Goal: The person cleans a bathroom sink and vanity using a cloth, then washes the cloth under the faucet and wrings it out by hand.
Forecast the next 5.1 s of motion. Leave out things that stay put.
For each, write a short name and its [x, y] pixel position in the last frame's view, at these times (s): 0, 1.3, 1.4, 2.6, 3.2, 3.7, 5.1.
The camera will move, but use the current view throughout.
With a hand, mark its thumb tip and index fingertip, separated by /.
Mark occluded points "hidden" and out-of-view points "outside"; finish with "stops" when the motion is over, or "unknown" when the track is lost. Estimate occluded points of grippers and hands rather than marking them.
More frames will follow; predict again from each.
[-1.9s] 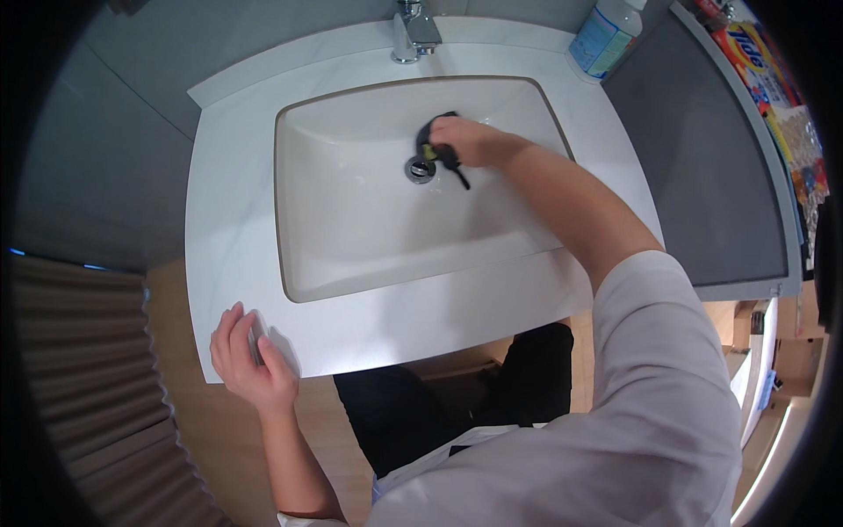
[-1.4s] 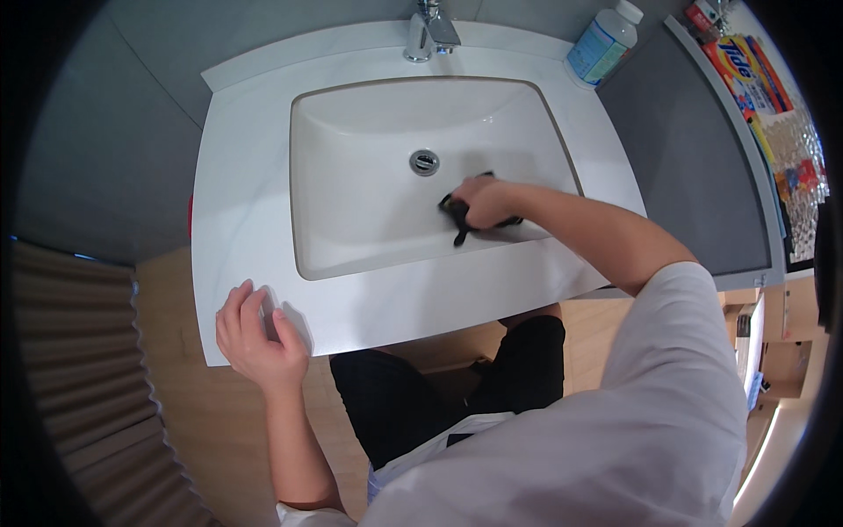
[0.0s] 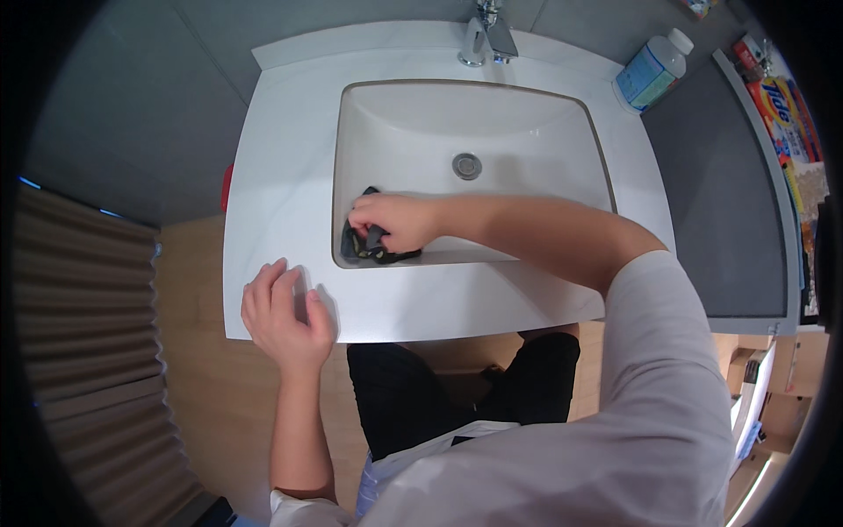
dark gray and yellow cleaning cloth: [369, 235] [432, 244] [455, 241] [503, 140] [400, 116] [547, 112] [371, 238]
right hand: [386, 241]/[367, 239] [409, 259]/[425, 260] [436, 251]/[448, 252] [515, 144]/[510, 136] [408, 103]/[406, 100] [561, 100]/[565, 99] [376, 257]/[374, 250]

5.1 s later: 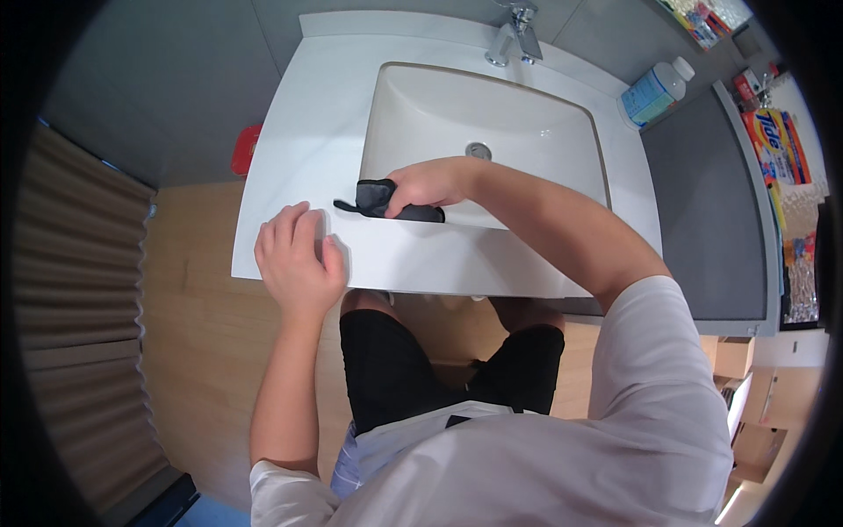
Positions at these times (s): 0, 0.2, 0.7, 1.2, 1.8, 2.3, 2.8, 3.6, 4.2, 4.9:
dark gray and yellow cleaning cloth: [389, 203] [500, 218] [537, 199] [430, 144] [459, 150] [496, 157] [494, 156] [488, 153] [588, 161] [503, 152]
left hand: [325, 240]/[316, 214] [322, 243]/[314, 216] [321, 244]/[315, 217] [323, 244]/[315, 218] [324, 246]/[317, 219] [324, 245]/[317, 219] [327, 246]/[318, 219] [322, 248]/[314, 223] [373, 214]/[363, 187] [487, 47]/[484, 54]
right hand: [392, 219]/[388, 216] [497, 226]/[493, 226] [555, 202]/[549, 200] [433, 165]/[431, 149] [464, 168]/[460, 159] [498, 166]/[492, 155] [483, 161]/[501, 151] [480, 161]/[484, 153] [567, 110]/[550, 110] [521, 111]/[510, 118]

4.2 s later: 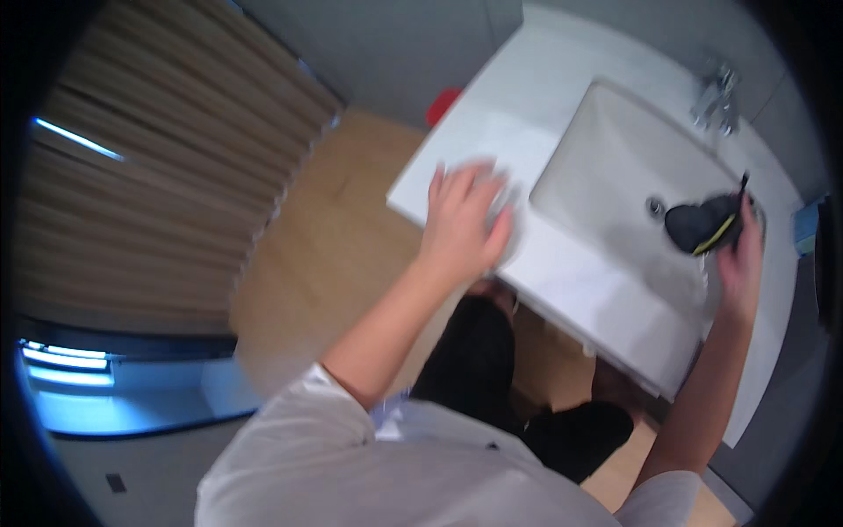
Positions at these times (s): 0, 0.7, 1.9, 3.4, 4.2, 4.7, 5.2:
dark gray and yellow cleaning cloth: [705, 224] [619, 194] [636, 189] [635, 193] [649, 191] [626, 188] [607, 160]
chrome faucet lever handle: [722, 71] [722, 71] [638, 30] [654, 39] [650, 31] stops
left hand: [466, 223]/[462, 196] [610, 76]/[610, 84] [623, 35]/[611, 6] [672, 44]/[659, 35] [610, 126]/[619, 134] [619, 126]/[619, 156] [608, 135]/[606, 141]
right hand: [690, 159]/[674, 157] [645, 153]/[632, 159] [659, 157]/[648, 160] [651, 156]/[640, 161] [673, 163]/[663, 165] [657, 153]/[639, 153] [632, 136]/[626, 140]

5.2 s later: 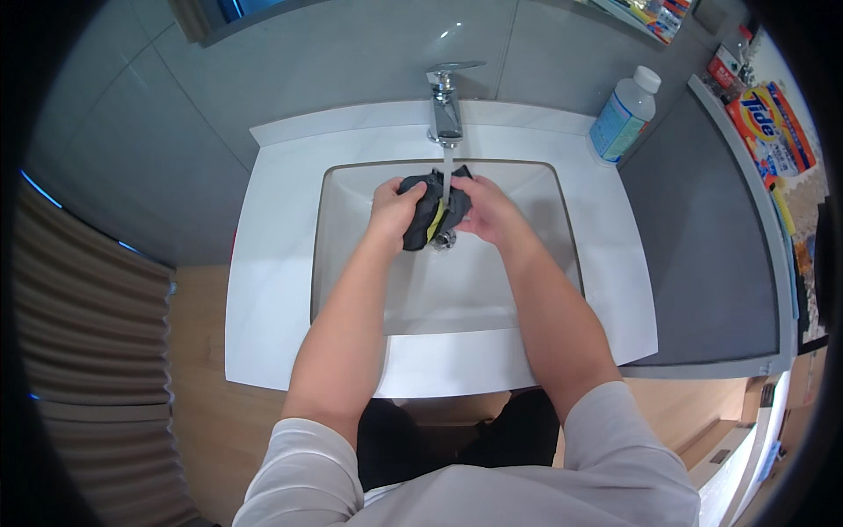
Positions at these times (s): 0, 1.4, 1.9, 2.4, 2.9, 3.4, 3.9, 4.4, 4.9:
dark gray and yellow cleaning cloth: [433, 208] [437, 232] [432, 231] [448, 220] [449, 219] [438, 242] [440, 211] [445, 216] [444, 199]
left hand: [427, 185]/[427, 190] [433, 202]/[427, 205] [418, 177]/[423, 180] [446, 225]/[445, 187] [455, 230]/[454, 214] [441, 217]/[442, 210] [435, 227]/[429, 213] [442, 233]/[434, 221] [438, 217]/[442, 208]
right hand: [450, 177]/[448, 179] [448, 199]/[440, 191] [434, 203]/[431, 199] [437, 180]/[443, 182] [453, 172]/[455, 171] [427, 197]/[423, 199] [424, 192]/[452, 209] [462, 225]/[459, 215] [458, 207]/[452, 200]

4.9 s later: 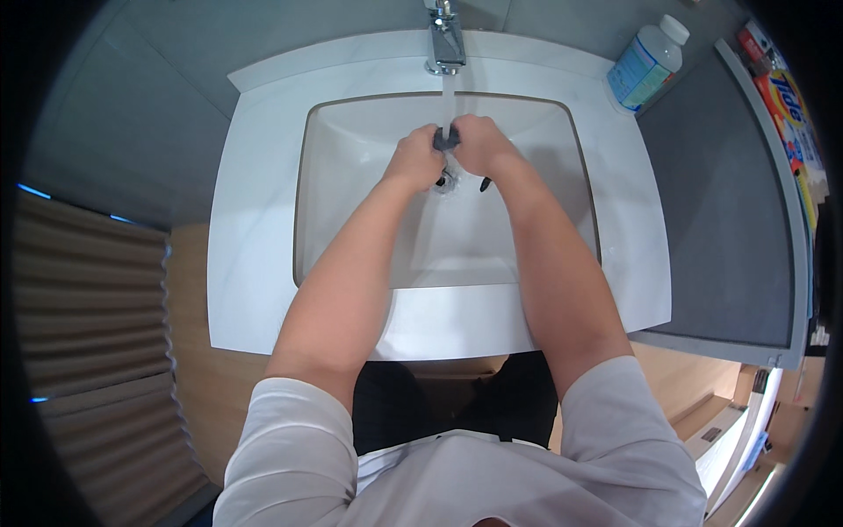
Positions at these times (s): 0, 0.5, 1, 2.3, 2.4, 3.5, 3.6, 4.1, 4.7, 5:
left hand: [439, 157]/[444, 147] [442, 155]/[428, 151] [437, 150]/[427, 146] [466, 153]/[456, 142] [473, 160]/[463, 157] [462, 154]/[456, 146] [462, 155]/[457, 150] [464, 141]/[456, 121] [454, 157]/[438, 139] [465, 157]/[464, 147]
right hand: [462, 147]/[456, 139] [456, 149]/[453, 141] [453, 145]/[452, 137] [468, 137]/[462, 120] [471, 133]/[463, 113] [444, 107]/[454, 127] [444, 107]/[455, 126] [431, 116]/[436, 120] [446, 118]/[455, 143] [442, 113]/[455, 138]

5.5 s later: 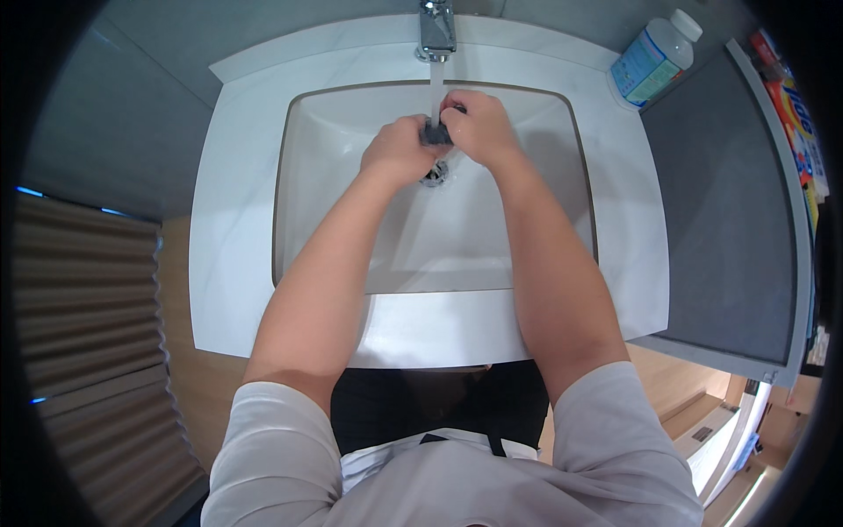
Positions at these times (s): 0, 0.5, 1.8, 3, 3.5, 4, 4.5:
dark gray and yellow cleaning cloth: [439, 132] [443, 128] [430, 131] [434, 147] [447, 139] [445, 143] [432, 156]
left hand: [443, 152]/[427, 141] [435, 140]/[438, 111] [456, 143]/[442, 138] [429, 112]/[432, 138] [416, 116]/[416, 121] [418, 118]/[417, 124] [426, 105]/[429, 113]
right hand: [446, 116]/[446, 115] [425, 108]/[433, 98] [421, 106]/[440, 128] [450, 127]/[450, 116] [479, 84]/[484, 95] [468, 106]/[466, 107] [444, 137]/[442, 105]

